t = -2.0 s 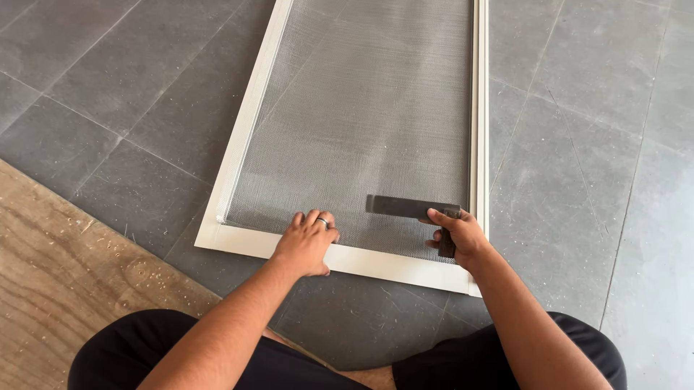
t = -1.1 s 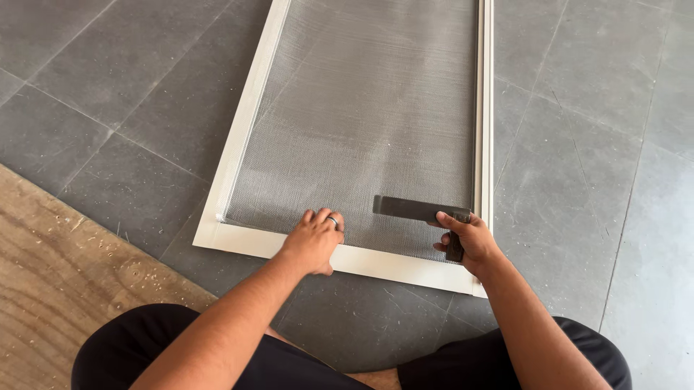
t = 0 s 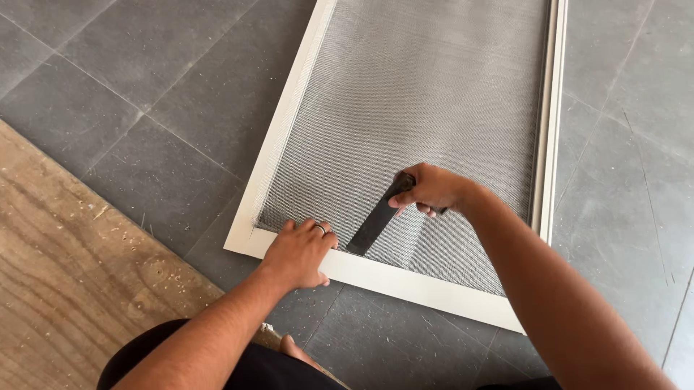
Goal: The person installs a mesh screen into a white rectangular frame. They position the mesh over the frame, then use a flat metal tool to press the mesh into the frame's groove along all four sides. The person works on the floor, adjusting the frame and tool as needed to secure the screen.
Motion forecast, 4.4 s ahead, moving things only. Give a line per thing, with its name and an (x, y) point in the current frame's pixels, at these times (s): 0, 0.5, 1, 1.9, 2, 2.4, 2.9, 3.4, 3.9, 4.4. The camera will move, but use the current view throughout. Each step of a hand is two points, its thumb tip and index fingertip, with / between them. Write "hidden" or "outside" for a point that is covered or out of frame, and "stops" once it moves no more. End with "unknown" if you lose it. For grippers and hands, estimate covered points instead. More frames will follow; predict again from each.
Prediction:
dark metal try square: (382, 214) (371, 216) (299, 233) (276, 178) (289, 181) (370, 189) (411, 320) (391, 359) stops
white frame with mesh screen: (416, 141) (412, 137) (433, 133) (425, 136) (424, 135) (444, 135) (440, 135) (466, 130) stops
left hand: (323, 286)/(328, 244) (317, 284)/(324, 246) (309, 287)/(303, 234) (265, 210)/(251, 181) (264, 210)/(252, 180) (326, 222)/(323, 191) (329, 268)/(337, 240) (342, 273)/(346, 223) (329, 258)/(338, 229) (325, 269)/(335, 232)
right hand: (392, 201)/(398, 200) (373, 212)/(377, 206) (320, 214)/(330, 205) (307, 201)/(313, 201) (327, 201)/(337, 202) (411, 194)/(417, 197) (433, 284)/(435, 292) (427, 293)/(450, 280) (359, 267)/(361, 228) (359, 272)/(357, 233)

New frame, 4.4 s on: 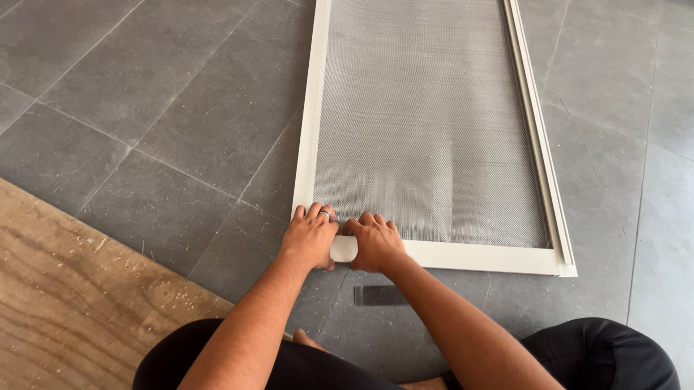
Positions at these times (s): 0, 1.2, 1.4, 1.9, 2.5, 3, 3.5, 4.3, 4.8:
left hand: (325, 270)/(328, 235) (338, 266)/(340, 223) (336, 261)/(340, 226) (303, 273)/(313, 225) (308, 259)/(313, 231) (314, 268)/(312, 214) (314, 266)/(313, 218) (315, 222)/(290, 194) (321, 203)/(289, 201)
right hand: (357, 269)/(349, 233) (359, 264)/(361, 227) (361, 265)/(363, 233) (342, 273)/(342, 223) (331, 266)/(328, 229) (334, 264)/(329, 229) (324, 262)/(327, 231) (334, 265)/(340, 236) (393, 274)/(381, 237)

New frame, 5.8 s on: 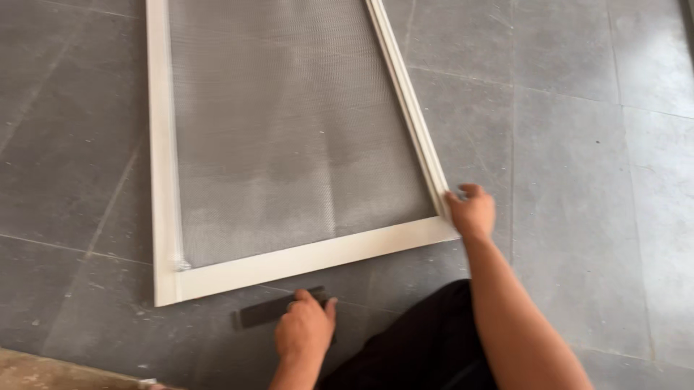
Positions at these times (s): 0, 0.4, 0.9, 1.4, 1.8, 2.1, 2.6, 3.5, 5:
dark metal try square: (284, 308) (272, 299) (312, 310) (298, 248) (356, 214) (374, 212) (395, 212) (406, 224) (407, 215)
white frame with mesh screen: (291, 125) (302, 135) (301, 146) (303, 146) (304, 145) (300, 152) (298, 158) (300, 153) (300, 140)
left hand: (335, 303)/(301, 304) (257, 315)/(237, 285) (309, 334)/(302, 304) (284, 255)/(295, 240) (355, 237)/(347, 226) (360, 217)/(354, 205) (383, 210)/(378, 208) (394, 223)/(386, 222) (395, 215)/(390, 215)

